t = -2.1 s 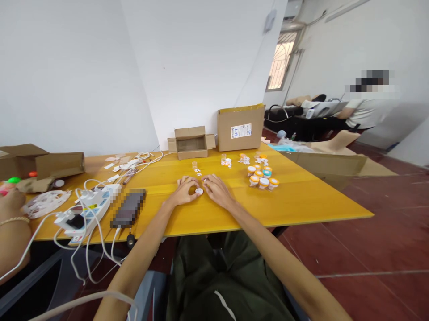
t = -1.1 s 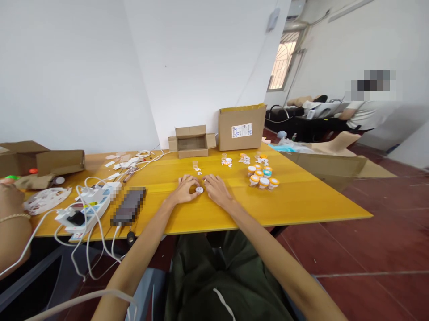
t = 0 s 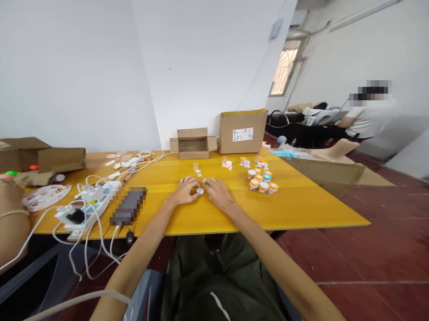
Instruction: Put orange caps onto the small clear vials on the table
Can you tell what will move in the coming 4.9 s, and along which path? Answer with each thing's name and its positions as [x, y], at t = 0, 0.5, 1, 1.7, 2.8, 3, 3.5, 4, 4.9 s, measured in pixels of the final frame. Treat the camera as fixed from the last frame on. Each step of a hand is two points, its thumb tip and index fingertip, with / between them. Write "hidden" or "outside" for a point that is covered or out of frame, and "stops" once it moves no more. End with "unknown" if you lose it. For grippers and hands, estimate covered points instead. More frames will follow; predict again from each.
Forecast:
right hand: [207, 189]/[201, 189] [206, 188]/[201, 188] [206, 188]/[201, 188] [206, 187]/[202, 187] [200, 188]/[195, 189] [201, 189]/[195, 190] [203, 191]/[196, 190] [203, 190]/[196, 190] [199, 194]/[198, 186]

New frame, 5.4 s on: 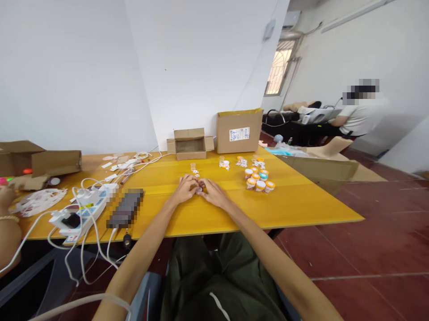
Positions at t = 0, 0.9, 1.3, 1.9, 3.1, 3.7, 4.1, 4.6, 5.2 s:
orange cap: hidden hidden hidden [185, 184] [196, 181] [197, 181] [198, 183] [198, 186] [198, 187]
left hand: [198, 188]/[199, 191] [198, 189]/[200, 191] [199, 189]/[200, 191] [188, 186]/[190, 183] [196, 178]/[196, 181] [197, 181]/[197, 183] [197, 184]/[198, 185] [200, 190]/[199, 185] [202, 191]/[200, 187]
right hand: [198, 193]/[195, 187] [198, 193]/[195, 188] [198, 194]/[196, 187] [198, 194]/[196, 185] [205, 187]/[198, 181] stops

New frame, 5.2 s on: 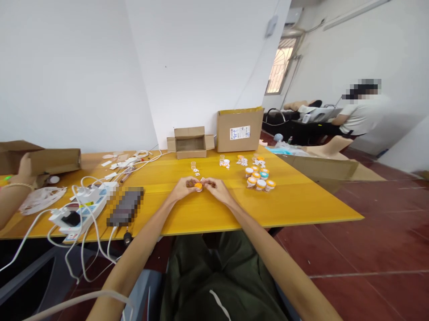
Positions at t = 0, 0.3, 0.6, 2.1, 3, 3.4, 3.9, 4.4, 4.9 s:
left hand: [202, 189]/[200, 185] [201, 189]/[200, 185] [202, 190]/[200, 186] [202, 192]/[202, 186] [200, 183]/[197, 176] [201, 185]/[199, 176] [201, 185]/[199, 176] [199, 185]/[197, 179] [197, 190]/[197, 185]

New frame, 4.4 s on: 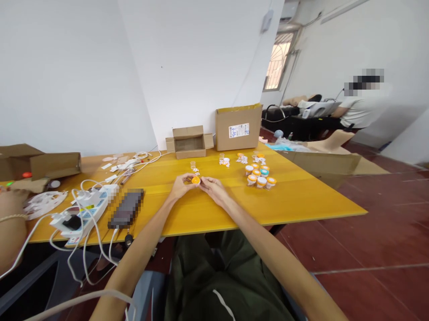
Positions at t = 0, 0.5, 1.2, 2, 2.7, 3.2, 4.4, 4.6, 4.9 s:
left hand: [199, 185]/[197, 178] [197, 190]/[197, 185] [198, 191]/[198, 183] [200, 190]/[199, 183] [199, 190]/[199, 183] [198, 190]/[198, 181] [201, 199]/[197, 177] stops
right hand: [200, 179]/[200, 181] [204, 181]/[201, 178] [198, 180]/[194, 180] [195, 187]/[192, 187] [195, 187]/[193, 187] [200, 176]/[200, 176] [191, 175]/[191, 176] stops

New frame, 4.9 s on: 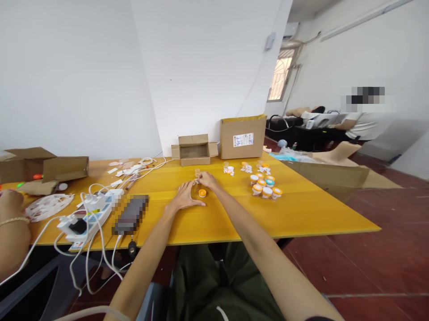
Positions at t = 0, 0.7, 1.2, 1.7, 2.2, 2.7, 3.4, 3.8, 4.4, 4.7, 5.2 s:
left hand: [203, 206]/[198, 181] [199, 194]/[197, 181] [192, 187]/[200, 185] [197, 185]/[200, 186] [193, 181]/[195, 180] [195, 181]/[192, 182] [197, 179]/[193, 180] stops
right hand: [194, 181]/[196, 182] [196, 183]/[196, 180] [197, 185]/[197, 184] [197, 185]/[196, 185] [203, 184]/[202, 185] [204, 186]/[204, 186] [196, 180]/[198, 178] stops

